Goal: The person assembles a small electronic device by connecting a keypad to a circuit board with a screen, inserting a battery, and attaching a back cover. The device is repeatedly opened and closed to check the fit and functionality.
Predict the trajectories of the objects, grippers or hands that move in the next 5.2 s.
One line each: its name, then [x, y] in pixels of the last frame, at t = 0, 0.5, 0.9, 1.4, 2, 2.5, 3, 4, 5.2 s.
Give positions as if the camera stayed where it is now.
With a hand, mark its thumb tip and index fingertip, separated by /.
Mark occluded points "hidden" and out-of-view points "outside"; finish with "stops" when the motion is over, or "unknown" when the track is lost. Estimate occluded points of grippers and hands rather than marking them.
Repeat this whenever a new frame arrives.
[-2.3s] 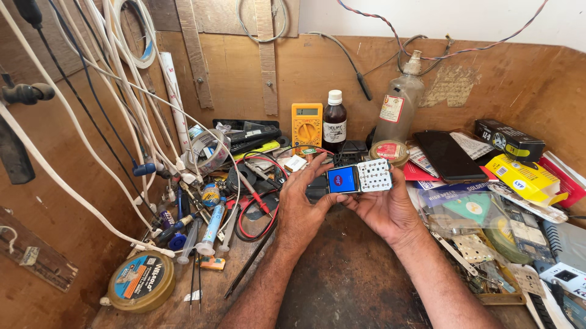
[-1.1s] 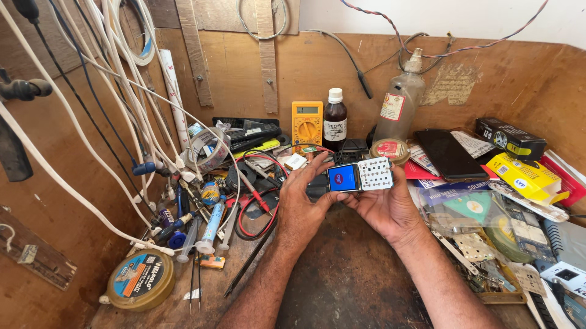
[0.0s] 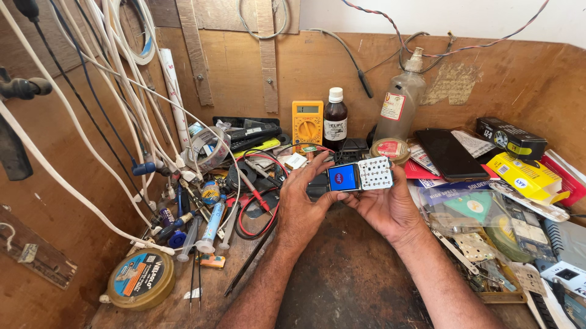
phone circuit board with screen and white keypad: [359, 175] [359, 176] [359, 175] [358, 175] [358, 176] [359, 175] [359, 175] [355, 176] [343, 172]
left hand: [345, 197]/[326, 151] [345, 197]/[326, 151] [345, 198]/[326, 151] [343, 198]/[326, 152] [344, 198]/[325, 152] [345, 197]/[326, 151] [343, 197]/[330, 158] [341, 198]/[330, 165] [337, 195]/[317, 162]
right hand: [394, 162]/[358, 157] [394, 162]/[358, 157] [393, 161]/[358, 157] [392, 162]/[356, 158] [391, 161]/[356, 158] [393, 163]/[357, 157] [392, 162]/[357, 157] [386, 162]/[359, 160] [451, 197]/[460, 191]

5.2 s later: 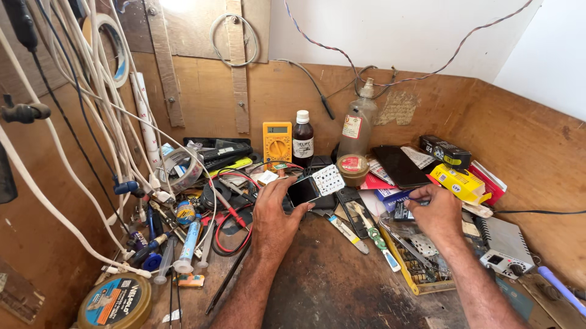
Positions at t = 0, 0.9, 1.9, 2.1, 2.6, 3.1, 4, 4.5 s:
phone circuit board with screen and white keypad: [316, 186] [329, 196] [317, 194] [318, 194] [325, 194] [322, 196] [312, 200] [314, 200]
left hand: [311, 206]/[292, 177] [311, 210]/[308, 177] [311, 202]/[308, 202] [311, 202]/[309, 200] [317, 206]/[321, 205] [318, 208]/[319, 206] [304, 192]/[302, 195] [301, 194]/[305, 198]
right hand: [407, 204]/[414, 198] [333, 191]/[332, 187] [337, 198]/[329, 197] [333, 201]/[328, 199] [335, 201]/[330, 201] [332, 202]/[327, 203] [326, 206]/[319, 205] [331, 197]/[312, 197]

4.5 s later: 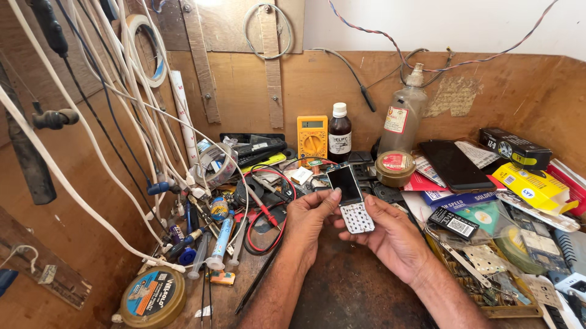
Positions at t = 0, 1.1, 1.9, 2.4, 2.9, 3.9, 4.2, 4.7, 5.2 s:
phone circuit board with screen and white keypad: [351, 200] [396, 181] [448, 165] [443, 168] [437, 171] [369, 173] [376, 186] [363, 202] [375, 183]
black phone housing frame: hidden hidden [402, 215] [403, 201] [378, 201] [325, 188] [327, 192] [320, 186] [329, 197]
left hand: [337, 194]/[341, 198] [314, 194]/[313, 182] [331, 196]/[331, 185] [397, 211]/[380, 200] [371, 208]/[349, 192] [294, 177]/[339, 173] [301, 177]/[340, 175] [348, 189]/[334, 176] [305, 177]/[338, 182]
right hand: [370, 198]/[348, 197] [408, 184]/[396, 179] [435, 179]/[454, 173] [432, 180]/[446, 178] [428, 181]/[441, 178] [377, 191]/[377, 177] [396, 184]/[378, 188] [369, 199]/[369, 191] [383, 187]/[373, 187]

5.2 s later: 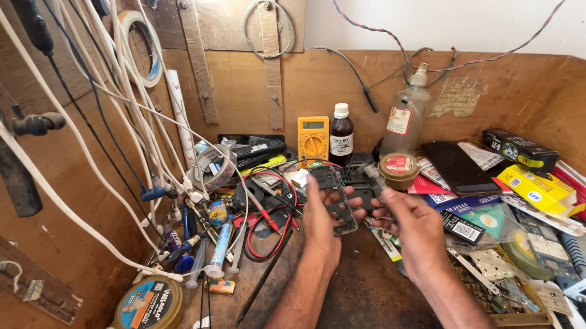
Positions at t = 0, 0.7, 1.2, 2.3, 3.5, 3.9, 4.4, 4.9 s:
phone circuit board with screen and white keypad: [380, 187] [362, 199] [359, 199] [352, 209] [382, 220] [387, 225] stops
black phone housing frame: [333, 201] [353, 199] [354, 199] [352, 212] [383, 221] [389, 227] stops
left hand: [308, 181]/[341, 185] [336, 189]/[350, 178] [336, 191]/[347, 180] [352, 193]/[352, 185] [388, 237]/[380, 206] [388, 245]/[392, 223] stops
right hand: [388, 191]/[378, 191] [352, 208]/[361, 186] [350, 207]/[358, 188] [379, 201]/[375, 197] [400, 194]/[397, 190] [395, 195]/[395, 193] [395, 198]/[393, 191] [403, 190]/[399, 188]

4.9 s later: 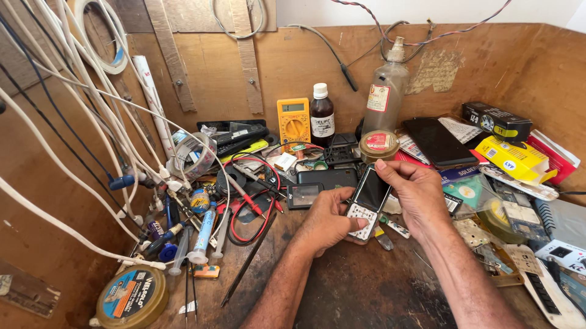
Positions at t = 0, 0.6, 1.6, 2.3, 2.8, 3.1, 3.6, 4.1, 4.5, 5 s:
phone circuit board with screen and white keypad: [368, 203] [363, 198] [328, 177] [341, 183] [345, 180] [338, 187] [338, 188] [346, 181] [351, 183] [355, 182]
black phone housing frame: [368, 205] [364, 199] [328, 178] [341, 184] [345, 180] [338, 187] [338, 188] [346, 181] [350, 183] [353, 182]
left hand: [365, 224]/[371, 201] [355, 217]/[363, 191] [314, 173]/[329, 164] [328, 182]/[332, 184] [336, 186]/[336, 183] [343, 194]/[336, 183] [341, 197]/[336, 187] [340, 194]/[336, 187] [345, 195]/[342, 192] [346, 195]/[344, 192]
right hand: [381, 166]/[377, 164] [392, 170]/[387, 163] [358, 184]/[357, 182] [367, 185]/[359, 186] [367, 184]/[362, 187] [359, 192]/[354, 194] [363, 191]/[357, 193] [370, 182]/[362, 187] [360, 194]/[355, 192] [366, 191]/[359, 191]

